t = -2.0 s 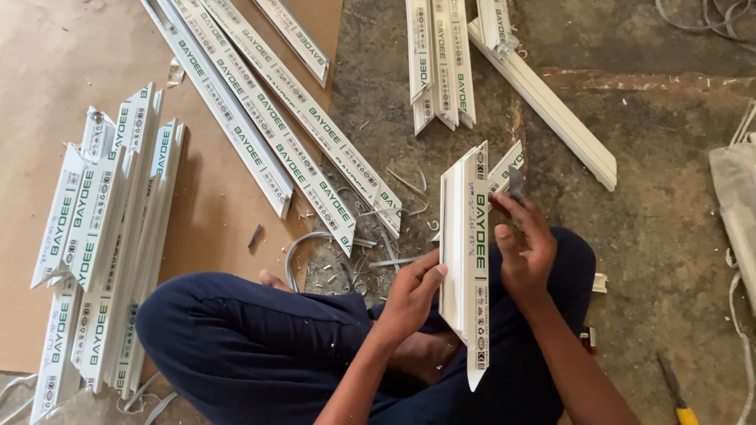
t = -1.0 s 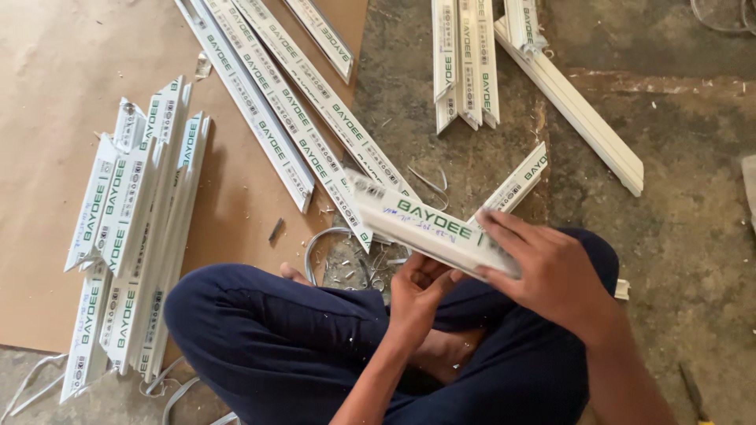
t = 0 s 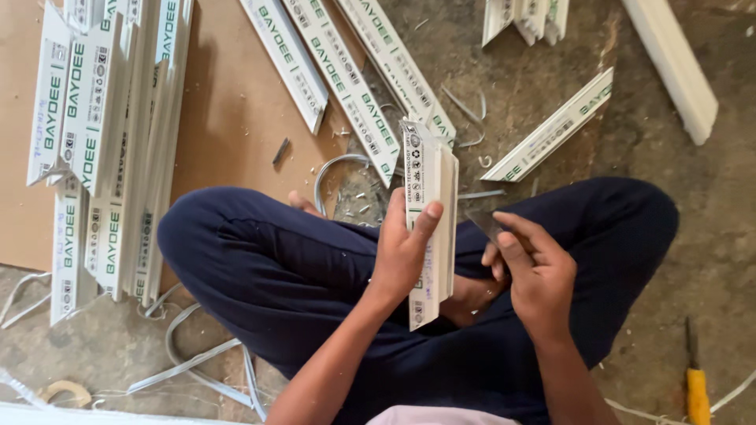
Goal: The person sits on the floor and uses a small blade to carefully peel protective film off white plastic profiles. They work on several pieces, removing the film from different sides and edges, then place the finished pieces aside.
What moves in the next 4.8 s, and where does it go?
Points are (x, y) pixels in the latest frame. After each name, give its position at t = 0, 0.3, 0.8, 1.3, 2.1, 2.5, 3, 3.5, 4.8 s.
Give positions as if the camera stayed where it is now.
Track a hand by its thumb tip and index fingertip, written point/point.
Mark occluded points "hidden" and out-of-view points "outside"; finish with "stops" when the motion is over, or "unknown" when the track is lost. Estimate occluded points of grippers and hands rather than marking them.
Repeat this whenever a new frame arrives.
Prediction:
short white plastic profile: (429, 224) (420, 211) (410, 190) (322, 68) (310, 128) (314, 143) (318, 138) (294, 135) (257, 173)
small dark metal blade: (487, 227) (467, 205) (446, 167) (395, 118) (384, 138) (361, 139) (357, 134) (363, 169) (391, 202)
left hand: (434, 207)/(429, 197) (433, 202)/(419, 200) (411, 184)/(404, 171) (319, 89)/(323, 72) (305, 159)/(317, 129) (318, 170)/(327, 144) (327, 169)/(320, 130) (309, 166)/(299, 133) (237, 203)/(279, 142)
right hand: (501, 236)/(497, 217) (474, 214)/(477, 202) (448, 178)/(455, 164) (407, 150)/(413, 132) (385, 155)/(402, 147) (364, 155)/(379, 144) (362, 155)/(373, 151) (361, 186)/(370, 178) (397, 194)/(379, 205)

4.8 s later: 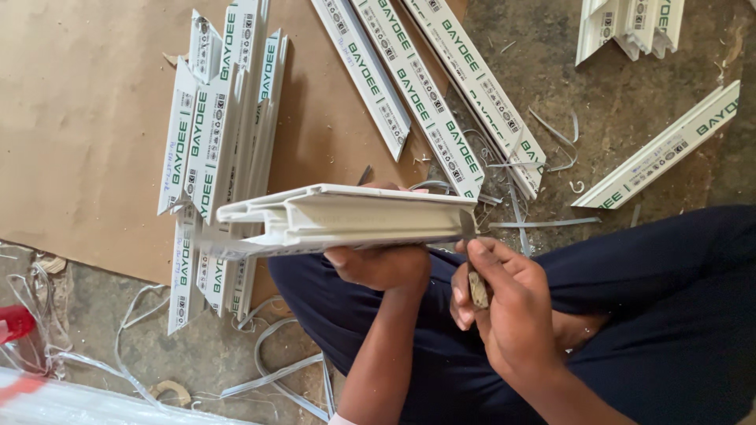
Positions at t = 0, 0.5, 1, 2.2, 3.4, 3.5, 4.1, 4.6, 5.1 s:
short white plastic profile: (343, 221) (356, 237) (389, 246) (396, 221) (428, 228) (429, 225) (434, 192) (412, 179) (418, 182)
small dark metal blade: (471, 250) (467, 240) (468, 235) (471, 227) (476, 243) (481, 250) (579, 249) (497, 257) (494, 256)
left hand: (325, 253)/(362, 189) (346, 269)/(380, 199) (401, 274)/(411, 211) (389, 244)/(408, 196) (433, 255)/(416, 197) (437, 257)/(424, 202) (408, 178)/(432, 163) (394, 187)/(421, 172) (407, 204)/(431, 180)
right hand: (478, 242)/(458, 252) (473, 241)/(451, 252) (476, 245)/(466, 260) (479, 234)/(469, 243) (487, 249)/(479, 261) (497, 252)/(491, 268) (572, 266)/(555, 258) (502, 266)/(483, 271) (507, 270)/(486, 273)

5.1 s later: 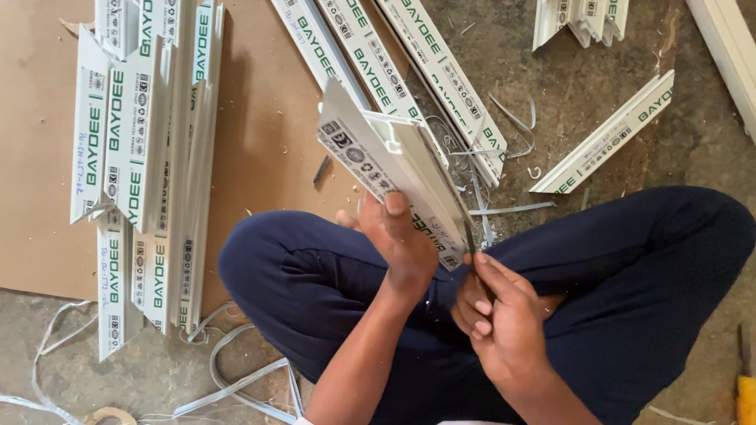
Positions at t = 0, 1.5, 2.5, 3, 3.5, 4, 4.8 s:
short white plastic profile: (396, 175) (427, 184) (416, 172) (401, 161) (369, 196) (407, 219) (395, 175)
small dark metal blade: (471, 246) hidden (478, 237) (485, 240) (484, 251) (477, 233) (483, 234)
left hand: (390, 203)/(405, 170) (413, 181)/(417, 151) (388, 155)/(417, 153) (382, 176)/(410, 163) (368, 237)/(393, 194) (430, 245)/(430, 191) (399, 202)/(413, 194)
right hand: (485, 259)/(465, 264) (518, 241)/(505, 248) (484, 249)/(489, 243) (488, 261)/(481, 254) (491, 251)/(469, 264) (489, 247)/(471, 255) (491, 243)/(475, 245)

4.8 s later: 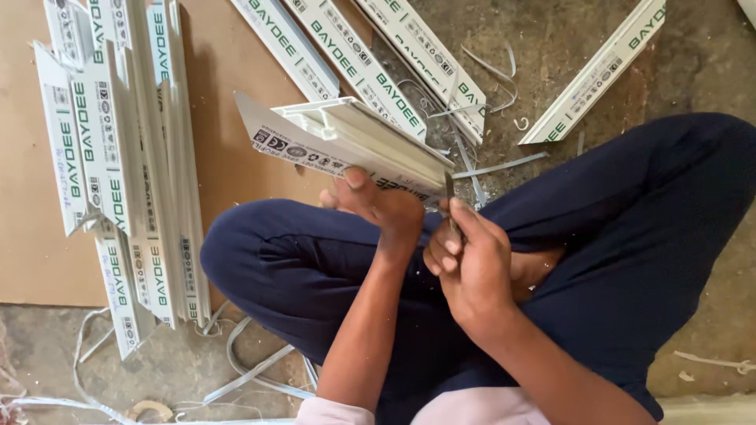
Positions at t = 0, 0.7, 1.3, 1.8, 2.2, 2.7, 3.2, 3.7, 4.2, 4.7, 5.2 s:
short white plastic profile: (348, 148) (367, 126) (391, 140) (372, 133) (380, 122) (401, 126) (385, 126) (352, 149) (372, 140) (385, 139) (375, 132)
small dark metal blade: (450, 196) (449, 182) (455, 192) (450, 188) (453, 186) (453, 183) (506, 168) (459, 198) (445, 188) (447, 188) (460, 191)
left hand: (352, 175)/(375, 165) (384, 176)/(384, 158) (410, 176)/(419, 154) (365, 166)/(382, 161) (368, 183)/(385, 174) (394, 193)/(386, 155) (369, 142)/(391, 125) (339, 123)/(387, 123) (335, 126)/(381, 116) (346, 136)/(393, 134) (366, 129)/(403, 130)
right hand: (459, 205)/(443, 209) (460, 189)/(445, 196) (471, 192)/(458, 199) (462, 195)/(445, 201) (463, 194)/(446, 200) (464, 194)/(450, 202) (520, 171)/(498, 178) (461, 211)/(471, 197) (452, 197)/(455, 194) (446, 187)/(457, 192) (456, 194)/(468, 195)

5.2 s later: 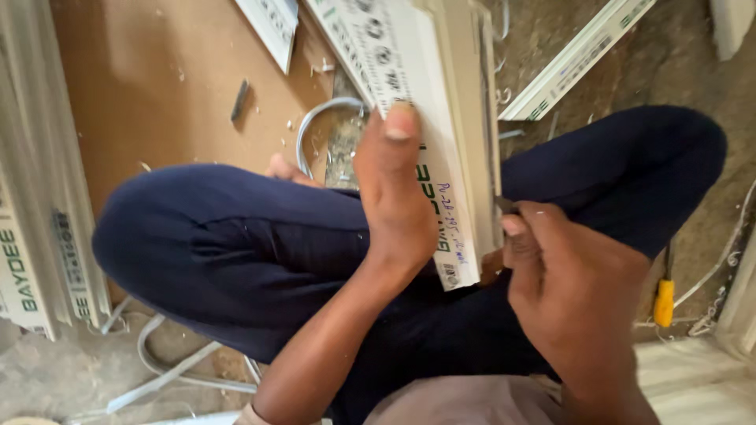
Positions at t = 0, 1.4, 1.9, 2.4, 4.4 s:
small dark metal blade: (507, 207) (489, 198) hidden hidden hidden
short white plastic profile: (575, 57) outside outside outside hidden
left hand: (395, 116)/(430, 117) (601, 2)/outside outside outside (421, 210)/(437, 188)
right hand: (504, 213)/(514, 211) (469, 192)/(484, 211) unknown

